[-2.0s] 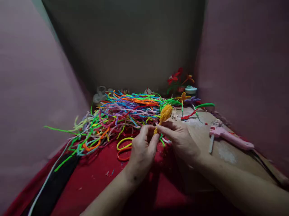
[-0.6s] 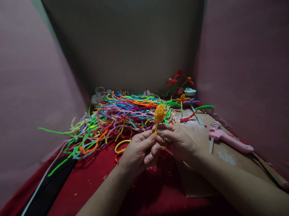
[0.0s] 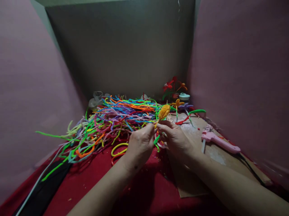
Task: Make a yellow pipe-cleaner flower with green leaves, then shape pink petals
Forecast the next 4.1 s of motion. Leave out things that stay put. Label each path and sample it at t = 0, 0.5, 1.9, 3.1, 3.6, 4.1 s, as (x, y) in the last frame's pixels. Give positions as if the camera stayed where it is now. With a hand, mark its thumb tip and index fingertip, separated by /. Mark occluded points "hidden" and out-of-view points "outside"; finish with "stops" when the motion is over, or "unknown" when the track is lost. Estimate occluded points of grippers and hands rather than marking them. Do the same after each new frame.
yellow pipe-cleaner flower: (163, 115) (155, 113) (159, 119) (161, 122) (159, 119) (159, 120)
left hand: (155, 132)/(156, 137) (153, 128)/(151, 136) (154, 132)/(153, 137) (151, 136)/(154, 140) (155, 134)/(154, 140) (151, 139)/(154, 139)
right hand: (157, 126)/(156, 125) (151, 128)/(149, 127) (154, 133)/(152, 134) (153, 132)/(151, 131) (153, 133)/(150, 130) (154, 131)/(152, 133)

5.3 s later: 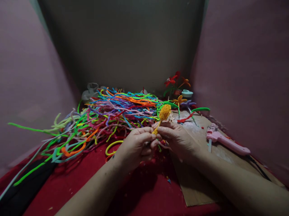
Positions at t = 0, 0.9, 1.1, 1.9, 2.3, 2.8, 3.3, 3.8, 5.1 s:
left hand: (158, 138)/(159, 137) (158, 138)/(160, 137) (158, 138)/(161, 138) (156, 142)/(159, 140) (160, 139)/(161, 142) (160, 137)/(159, 143) (158, 137)/(157, 140) stops

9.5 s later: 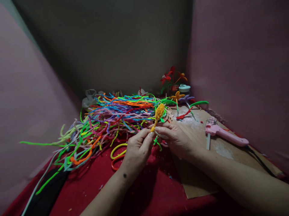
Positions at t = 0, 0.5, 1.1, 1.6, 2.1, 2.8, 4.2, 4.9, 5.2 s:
left hand: (155, 133)/(157, 141) (155, 134)/(158, 140) (154, 136)/(154, 143) (156, 134)/(154, 140) (153, 136)/(155, 137) (154, 134)/(158, 133) (156, 132)/(152, 142) (157, 133)/(159, 139) (158, 135)/(156, 144)
right hand: (155, 130)/(150, 129) (156, 129)/(155, 136) (156, 129)/(152, 131) (156, 127)/(152, 132) (154, 130)/(151, 133) (155, 131)/(151, 130) (154, 132)/(150, 130) (154, 132)/(151, 131) (156, 131)/(153, 130)

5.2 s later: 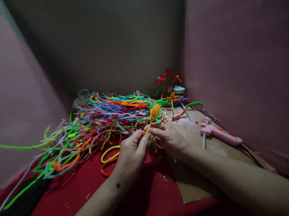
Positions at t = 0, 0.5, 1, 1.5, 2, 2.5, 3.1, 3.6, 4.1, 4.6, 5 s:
left hand: (153, 135)/(150, 145) (151, 136)/(152, 139) (146, 138)/(149, 143) (149, 132)/(148, 139) (148, 132)/(150, 139) (151, 138)/(150, 140) (149, 133)/(147, 140) (147, 135)/(149, 138) (151, 139)/(151, 142) (148, 139)/(148, 142) (146, 136)/(149, 140)

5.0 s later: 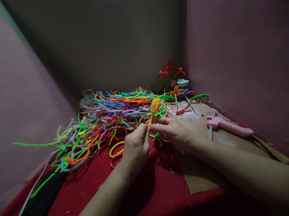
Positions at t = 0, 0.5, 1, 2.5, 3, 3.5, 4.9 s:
yellow pipe-cleaner flower: (154, 109) (156, 109) (159, 108) (161, 110) (160, 110) (161, 111) (157, 107)
left hand: (151, 130)/(153, 135) (154, 127)/(155, 133) (155, 131)/(155, 137) (158, 130)/(156, 140) (156, 131)/(154, 139) (154, 132)/(154, 133) (152, 128)/(155, 135)

